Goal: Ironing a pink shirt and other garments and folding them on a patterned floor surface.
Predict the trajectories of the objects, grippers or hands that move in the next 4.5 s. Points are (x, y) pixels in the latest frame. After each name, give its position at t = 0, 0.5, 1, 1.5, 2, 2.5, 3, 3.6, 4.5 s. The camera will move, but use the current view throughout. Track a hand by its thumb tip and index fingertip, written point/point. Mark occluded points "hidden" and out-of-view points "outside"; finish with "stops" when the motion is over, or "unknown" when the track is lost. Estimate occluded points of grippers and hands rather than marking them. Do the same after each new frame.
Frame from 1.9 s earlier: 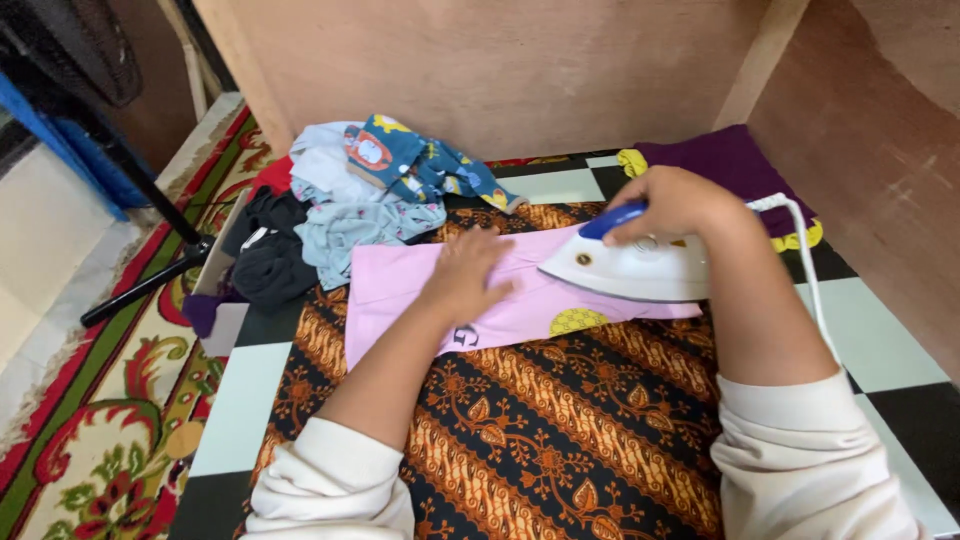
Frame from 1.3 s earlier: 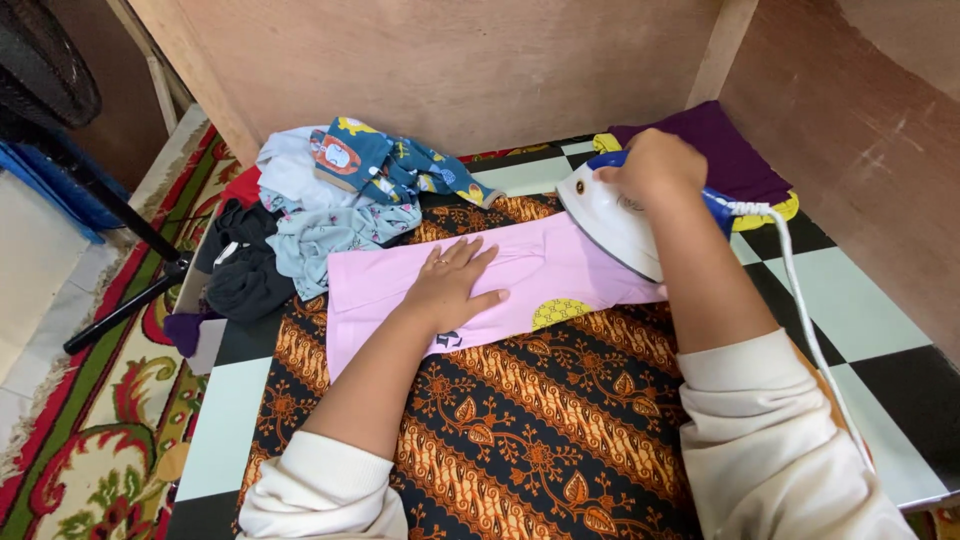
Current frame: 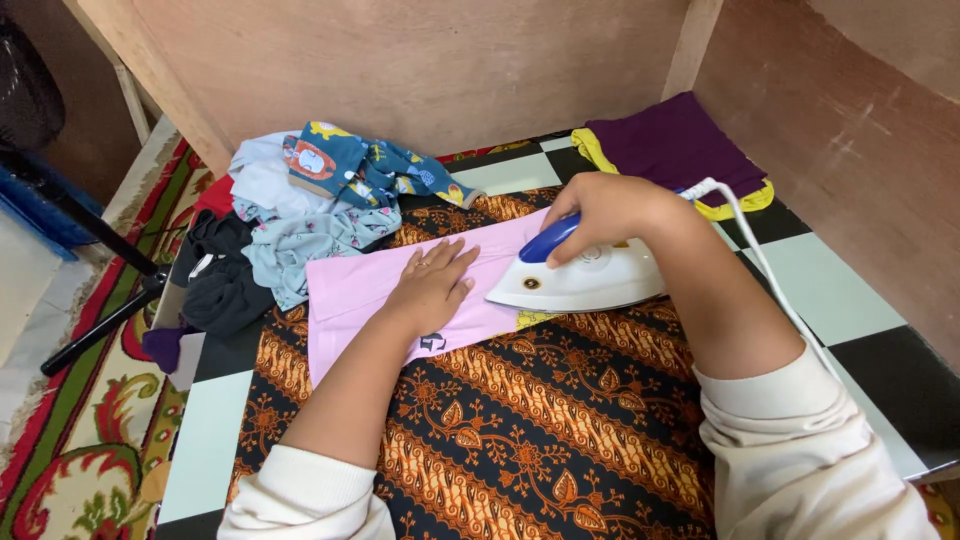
white and blue iron: (588, 270) (578, 281) (567, 299) (589, 285) (644, 273) (779, 264) stops
pink Mickey Mouse shirt: (480, 285) (480, 285) (480, 285) (480, 285) (480, 285) (480, 285) (480, 285) (490, 279) (411, 309)
left hand: (471, 280)/(476, 248) (464, 281)/(477, 253) (464, 282)/(475, 254) (463, 281)/(474, 254) (463, 282)/(474, 253) (464, 280)/(475, 253) (510, 311)/(501, 258) (502, 310)/(499, 264) (414, 232)/(428, 249)
right hand: (556, 268)/(549, 240) (549, 281)/(539, 252) (542, 308)/(529, 273) (560, 284)/(556, 256) (587, 266)/(578, 235) (646, 211)/(622, 210) (515, 261)/(525, 214) (585, 255)/(620, 237) (457, 306)/(443, 269)

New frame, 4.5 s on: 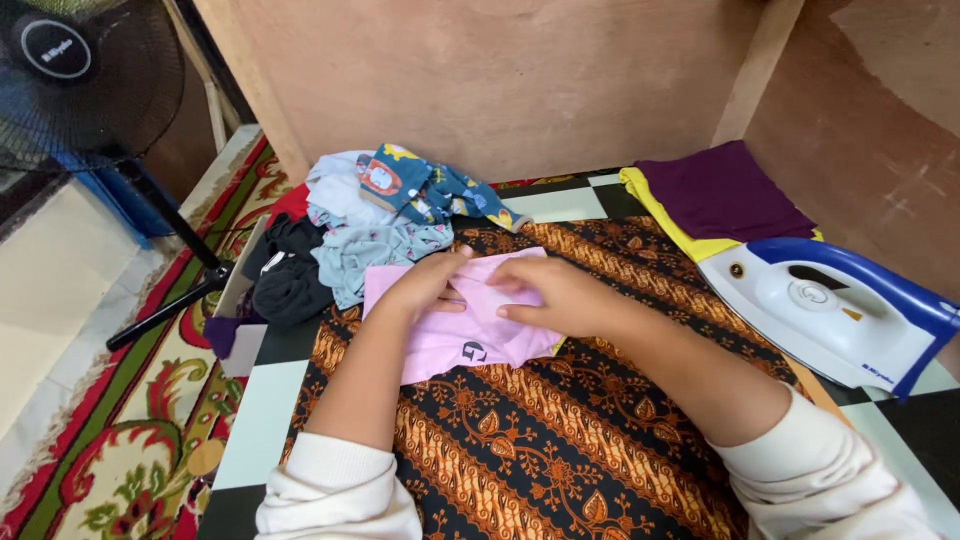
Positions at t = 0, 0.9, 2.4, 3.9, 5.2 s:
pink Mickey Mouse shirt: (465, 315) (428, 314) (527, 302) (535, 316) (547, 272)
left hand: (463, 249)/(472, 265) (413, 259)/(399, 225) (470, 297)/(461, 280) (531, 311)/(501, 267) (562, 335)/(562, 314)
right hand: (502, 318)/(492, 283) (435, 336)/(435, 318) (581, 276)/(584, 244) (531, 273)/(535, 240) (600, 238)/(588, 236)

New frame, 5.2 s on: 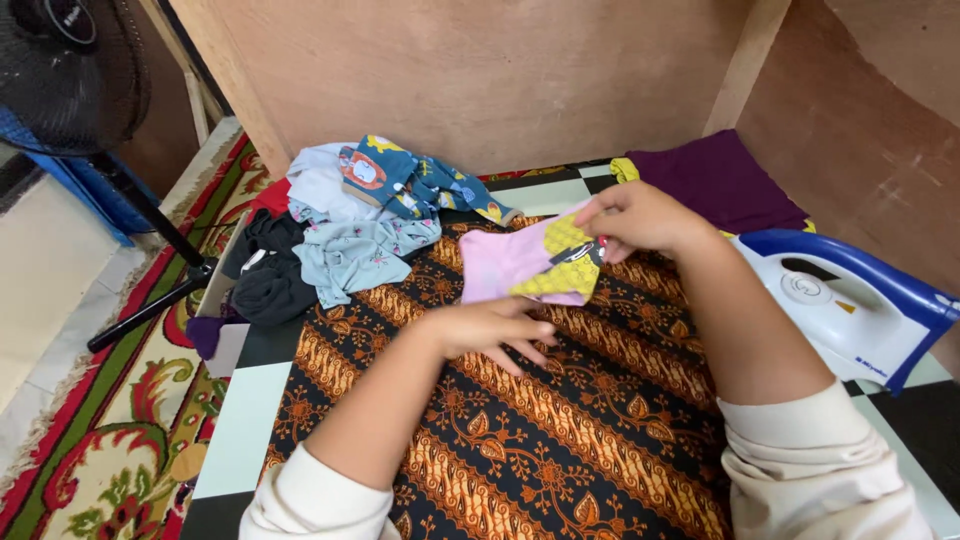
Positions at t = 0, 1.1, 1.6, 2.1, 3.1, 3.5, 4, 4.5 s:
pink Mickey Mouse shirt: (533, 262) (544, 289) (544, 297) (544, 289) (738, 133) (712, 178) (717, 156) (723, 180)
left hand: (549, 326)/(550, 304) (471, 267)/(459, 253) (496, 291)/(469, 285) (504, 316)/(506, 264) (701, 147)/(684, 72) (700, 186)/(689, 146) (702, 213)/(689, 168) (553, 266)/(556, 237)
right hand: (588, 226)/(575, 224) (563, 249)/(565, 238) (567, 269)/(579, 258) (580, 289)/(550, 253) (793, 128)/(776, 88) (742, 198)/(721, 177) (720, 207)/(691, 181) (561, 252)/(572, 244)

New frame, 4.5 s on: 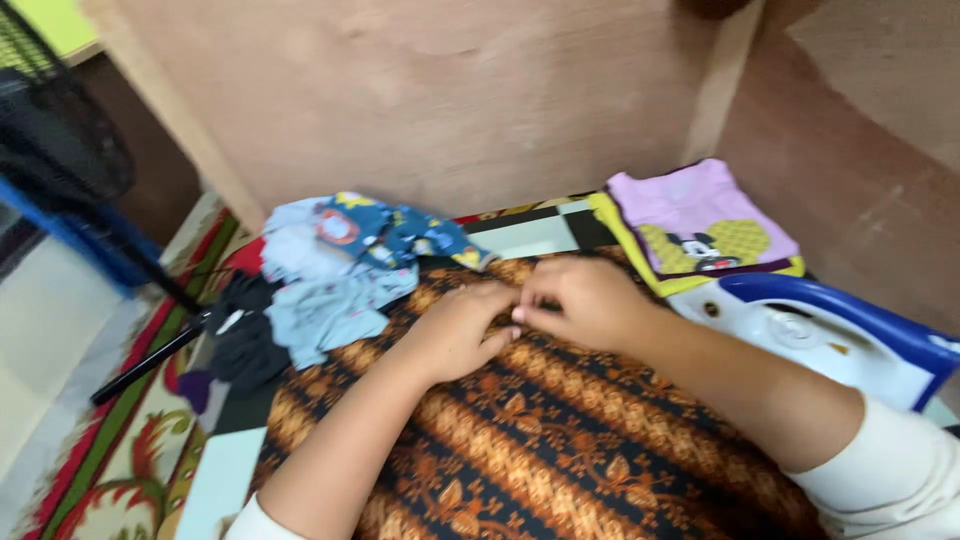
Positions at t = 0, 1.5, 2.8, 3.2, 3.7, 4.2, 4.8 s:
light blue floral pants: (333, 307) (333, 307) (395, 307) (518, 336) (497, 370) (447, 361) (418, 332)
dark blue cartoon print garment: (393, 233) (393, 233) (393, 233) (393, 233) (393, 233) (446, 258) (430, 248)
pale bluish-white garment: (297, 243) (297, 243) (297, 243) (297, 243) (297, 243) (332, 269) (314, 264)
left hand: (515, 335)/(518, 303) (477, 390)/(468, 381) (383, 308)/(379, 293) (449, 348)/(442, 318) (465, 364)/(470, 357) (428, 319)/(429, 251) (397, 279)/(395, 249)
right hand: (521, 320)/(534, 309) (480, 413)/(503, 398) (409, 311)/(405, 276) (592, 277)/(576, 252) (498, 421)/(472, 333) (482, 395)/(431, 353) (438, 361)/(397, 313)

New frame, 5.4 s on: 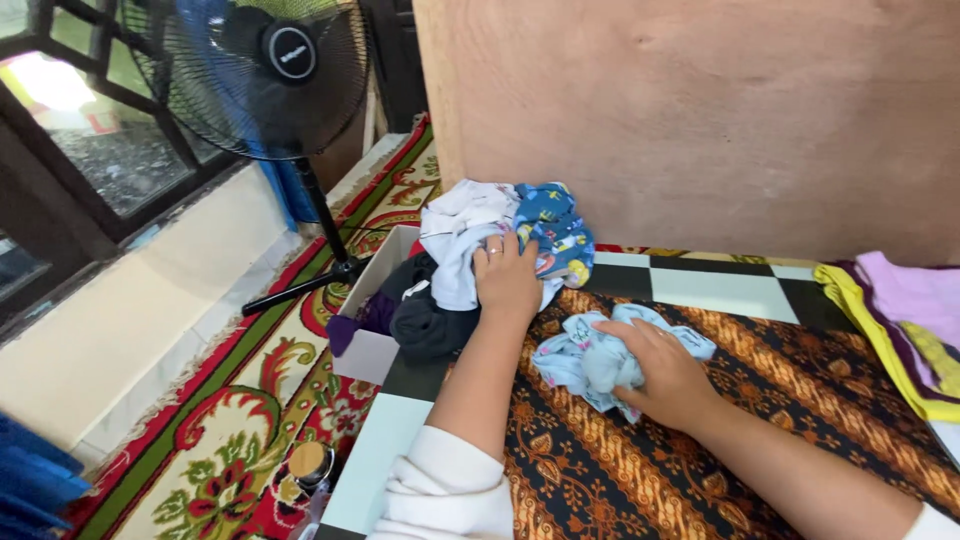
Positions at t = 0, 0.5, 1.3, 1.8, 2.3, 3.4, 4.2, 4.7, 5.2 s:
light blue floral pants: (607, 357) (646, 397) (761, 418) (724, 428) (724, 419) (745, 434) (704, 425) (704, 432) (715, 404)
dark blue cartoon print garment: (550, 233) (574, 243) stops
pale bluish-white garment: (468, 233) (499, 250) stops
left hand: (535, 276)/(532, 244) (683, 321)/(677, 313) (735, 433)/(707, 378) (671, 447)/(684, 418) (671, 359)/(678, 358) (704, 420)/(693, 372) (656, 332)/(644, 329) (666, 409)/(614, 402) (642, 326)/(655, 304)
right hand: (616, 391)/(600, 326) (669, 421)/(659, 359) (796, 389)/(869, 351) (734, 457)/(748, 421) (728, 463)/(759, 425) (756, 432)/(748, 400) (816, 360)/(805, 341) (789, 409)/(824, 397) (855, 354)/(839, 340)

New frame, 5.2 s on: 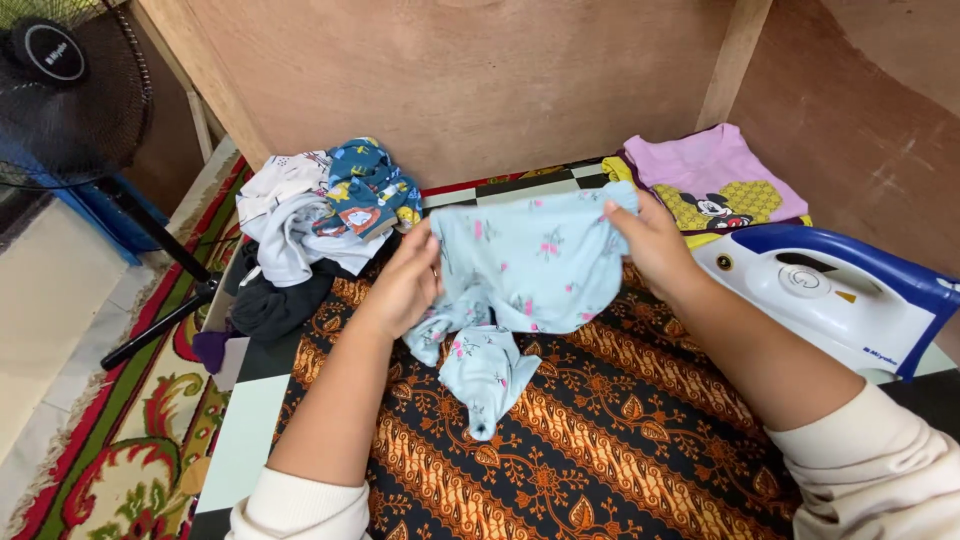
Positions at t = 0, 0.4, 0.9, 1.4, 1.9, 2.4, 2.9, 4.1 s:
light blue floral pants: (518, 285) (509, 299) (505, 277) (501, 243) (526, 302) (527, 295) (500, 298) (457, 326)
left hand: (434, 239)/(450, 218) (448, 262)/(429, 236) (511, 341)/(487, 294) (430, 261)/(428, 253) (425, 335)/(416, 334) (427, 304)/(419, 277) (325, 321)/(301, 302) (419, 298)/(405, 290)
right hand: (606, 209)/(597, 203) (605, 216)/(604, 212) (610, 205)/(599, 190) (620, 201)/(610, 183) (641, 284)/(638, 283) (467, 396)/(466, 364) (398, 396)/(383, 373) (474, 313)/(468, 306)

